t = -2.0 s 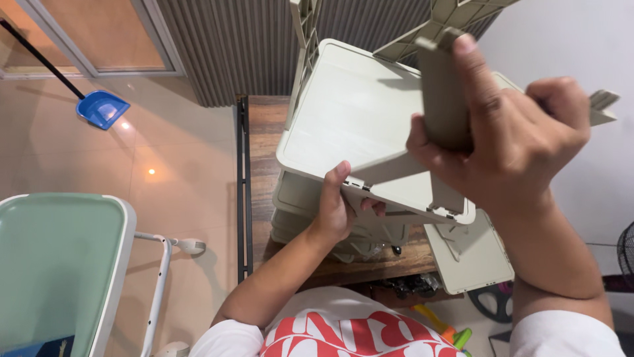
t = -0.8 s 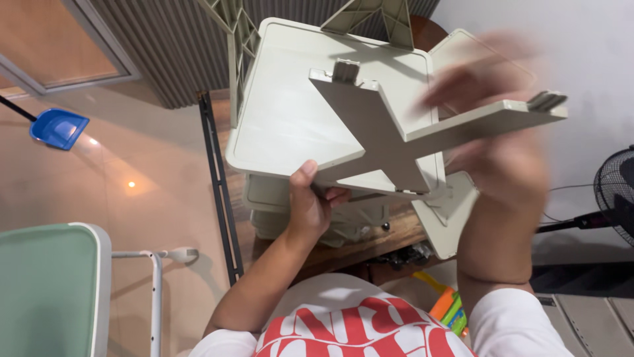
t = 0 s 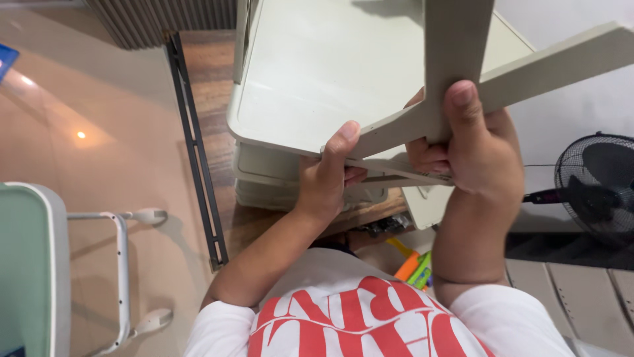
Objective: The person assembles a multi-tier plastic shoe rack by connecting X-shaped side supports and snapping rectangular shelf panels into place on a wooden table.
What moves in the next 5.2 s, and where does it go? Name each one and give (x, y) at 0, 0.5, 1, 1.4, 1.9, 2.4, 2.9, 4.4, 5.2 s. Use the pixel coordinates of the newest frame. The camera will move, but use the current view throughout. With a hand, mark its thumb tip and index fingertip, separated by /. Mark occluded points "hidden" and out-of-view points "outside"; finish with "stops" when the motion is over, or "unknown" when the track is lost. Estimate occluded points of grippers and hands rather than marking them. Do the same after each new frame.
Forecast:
tall multi-tier plastic rack: (332, 99) (318, 100) (332, 103) (336, 108) (313, 92) (268, 95) (290, 74) hidden (255, 89)
X-shaped side support: (451, 109) (453, 101) (465, 128) (461, 130) (434, 111) (115, 8) (83, 63) hidden (57, 11)
short plastic rack section: (519, 51) (519, 51) (519, 51) (519, 51) (519, 51) (519, 51) (465, 82) (471, 90) (414, 88)
rectangular shelf panel: (493, 55) (493, 55) (493, 55) (493, 55) (493, 55) (493, 55) (470, 43) (461, 60) (430, 47)
left hand: (350, 125)/(353, 151) (341, 127)/(351, 158) (353, 137)/(360, 150) (345, 139)/(355, 159) (324, 126)/(346, 145) (145, 43)/(201, 38) (215, 152)/(168, 95) unknown
right hand: (472, 89)/(419, 117) (439, 91)/(416, 115) (464, 117)/(432, 126) (460, 113)/(434, 131) (426, 110)/(417, 114) (583, 86)/(596, 64) (499, 85)/(487, 81) (482, 94)/(470, 85) (434, 109)/(435, 96)

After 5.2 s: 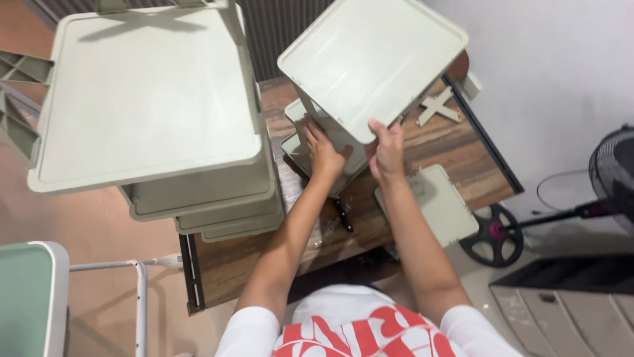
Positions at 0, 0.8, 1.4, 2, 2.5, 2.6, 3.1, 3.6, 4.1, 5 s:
short plastic rack section: (347, 104) (369, 98) (365, 97) (365, 87) (400, 104) (395, 122) (387, 139) (389, 117) (363, 93) (404, 188)
rectangular shelf panel: (371, 61) (381, 73) (383, 74) (389, 48) (520, 50) (515, 74) (482, 114) hidden hidden (507, 137)
left hand: (349, 148)/(305, 118) (361, 154)/(317, 143) (360, 150)/(317, 139) (352, 159)/(306, 139) (360, 163)/(332, 115) (362, 163)/(341, 117) (354, 158)/(337, 125) (341, 138)/(326, 122) (308, 123)/(295, 108) (363, 217)/(347, 172)
right hand: (375, 122)/(376, 108) (319, 120)/(316, 120) (318, 102)/(321, 117) (337, 96)/(336, 110) (461, 55)/(431, 64) (461, 64)/(429, 71) (487, 194)/(475, 182) (340, 232)/(338, 216) (348, 177)/(348, 167) (572, 295)/(538, 269)

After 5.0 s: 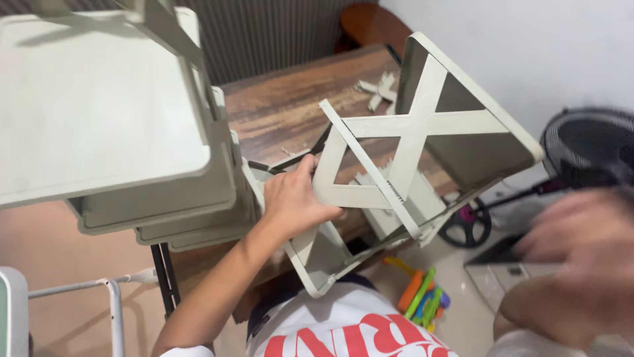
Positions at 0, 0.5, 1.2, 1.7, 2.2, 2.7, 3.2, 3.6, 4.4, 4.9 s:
short plastic rack section: (376, 174) (363, 213) (319, 216) (315, 213) (315, 209) (318, 214) (321, 203) (327, 210) (339, 182) (334, 146)
rectangular shelf panel: (466, 114) (444, 150) (365, 159) (357, 155) (358, 154) (350, 148) (349, 154) (347, 161) (361, 110) (318, 79)
left hand: (339, 207)/(320, 165) (331, 252)/(310, 213) (310, 249)/(282, 218) (322, 207)/(281, 169) (325, 203)/(280, 171) (325, 200)/(276, 171) (335, 226)/(302, 196) (348, 240)/(333, 218) (359, 199)/(327, 194) (331, 151)/(308, 162)
right hand: (533, 253)/(502, 234) outside (324, 199)/(319, 180) (310, 195)/(310, 179) (318, 196)/(313, 183) (317, 194)/(307, 173) (407, 227)/(409, 214) (392, 234)/(392, 223) (416, 202)/(413, 188) (321, 240)/(312, 220)

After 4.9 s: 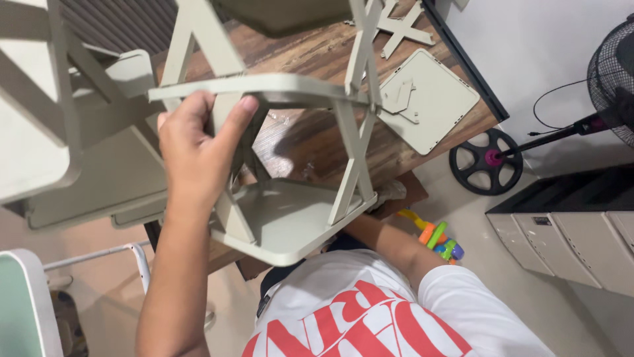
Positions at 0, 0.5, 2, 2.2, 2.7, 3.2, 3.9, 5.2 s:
short plastic rack section: (272, 99) (270, 112) (291, 70) (291, 72) (290, 70) (281, 83) stops
rectangular shelf panel: (424, 101) (424, 101) (424, 101) (404, 104) (418, 120) (481, 30) (391, 102) (388, 171)
rectangular shelf panel: (287, 12) (286, 1) (275, 18) (276, 21) (278, 15) (277, 29) stops
X-shaped side support: (396, 101) (396, 101) (369, 116) (360, 150) stops
left hand: (253, 107)/(232, 122) (247, 127)/(232, 126) (323, 67)/(303, 73) (323, 67)/(303, 73) (320, 71)/(302, 67) (345, 37)/(337, 17) (218, 148)/(240, 125) (219, 186)/(248, 173)
right hand: (306, 199)/(295, 179) (308, 205)/(295, 194) (377, 139)/(378, 128) (383, 146)/(388, 136) (442, 146)/(437, 149) (530, 112)/(527, 100) (491, 220)/(476, 183) (511, 289)/(475, 245)

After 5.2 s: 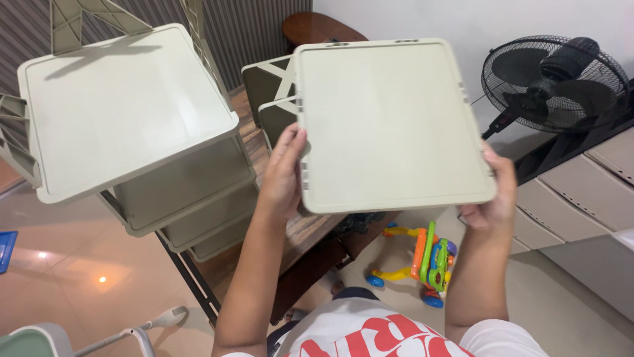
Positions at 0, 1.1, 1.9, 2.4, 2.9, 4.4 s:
short plastic rack section: (274, 109) (274, 109) (309, 135) (310, 155) (329, 136) (333, 151)
rectangular shelf panel: (391, 126) (401, 112) stops
rectangular shelf panel: (267, 81) (267, 81) (277, 91) (285, 111) (310, 89) (397, 139)
X-shaped side support: (300, 50) (300, 50) (303, 93) (311, 156) (314, 137) (379, 133)
left hand: (300, 131)/(313, 125) (410, 162)/(391, 156) (334, 170)/(319, 186) (335, 208)/(320, 225) (345, 193)/(325, 190) (367, 175)/(336, 165)
right hand: (496, 152)/(464, 138) (402, 170)/(414, 162) (327, 93)/(326, 79) (333, 91)/(332, 83) (350, 81)/(351, 72) (381, 180)/(365, 159)

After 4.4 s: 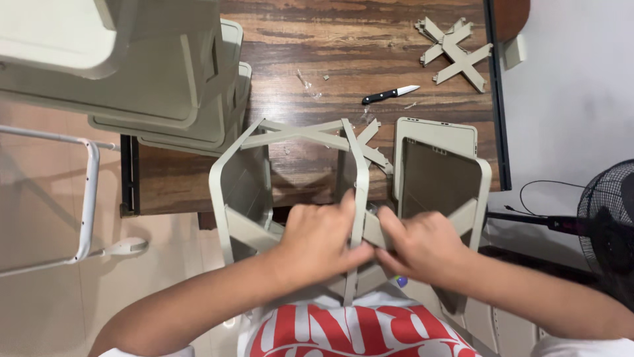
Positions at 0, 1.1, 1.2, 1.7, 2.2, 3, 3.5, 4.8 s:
short plastic rack section: (342, 213) (349, 86) (337, 86) (331, 87) stops
rectangular shelf panel: (444, 213) outside outside outside (487, 171) (542, 188) (421, 216) (331, 172)
X-shaped side support: (421, 240) outside outside outside (576, 248) (592, 212) (561, 261) (425, 183)
X-shaped side support: hidden (474, 192) (482, 187) (500, 190) (470, 267) (533, 222) (577, 191) hidden
left hand: (365, 247)/(345, 197) (293, 116)/(284, 95) (292, 114)/(286, 101) (287, 131)/(276, 128) (560, 132)/(576, 66) (488, 237)/(511, 179) (410, 205)/(453, 118) (268, 173)/(259, 117)
right hand: (377, 252)/(385, 216) outside outside outside (525, 248)/(548, 247) (526, 205)/(614, 125) (513, 267)/(562, 187) (417, 169)/(456, 178)

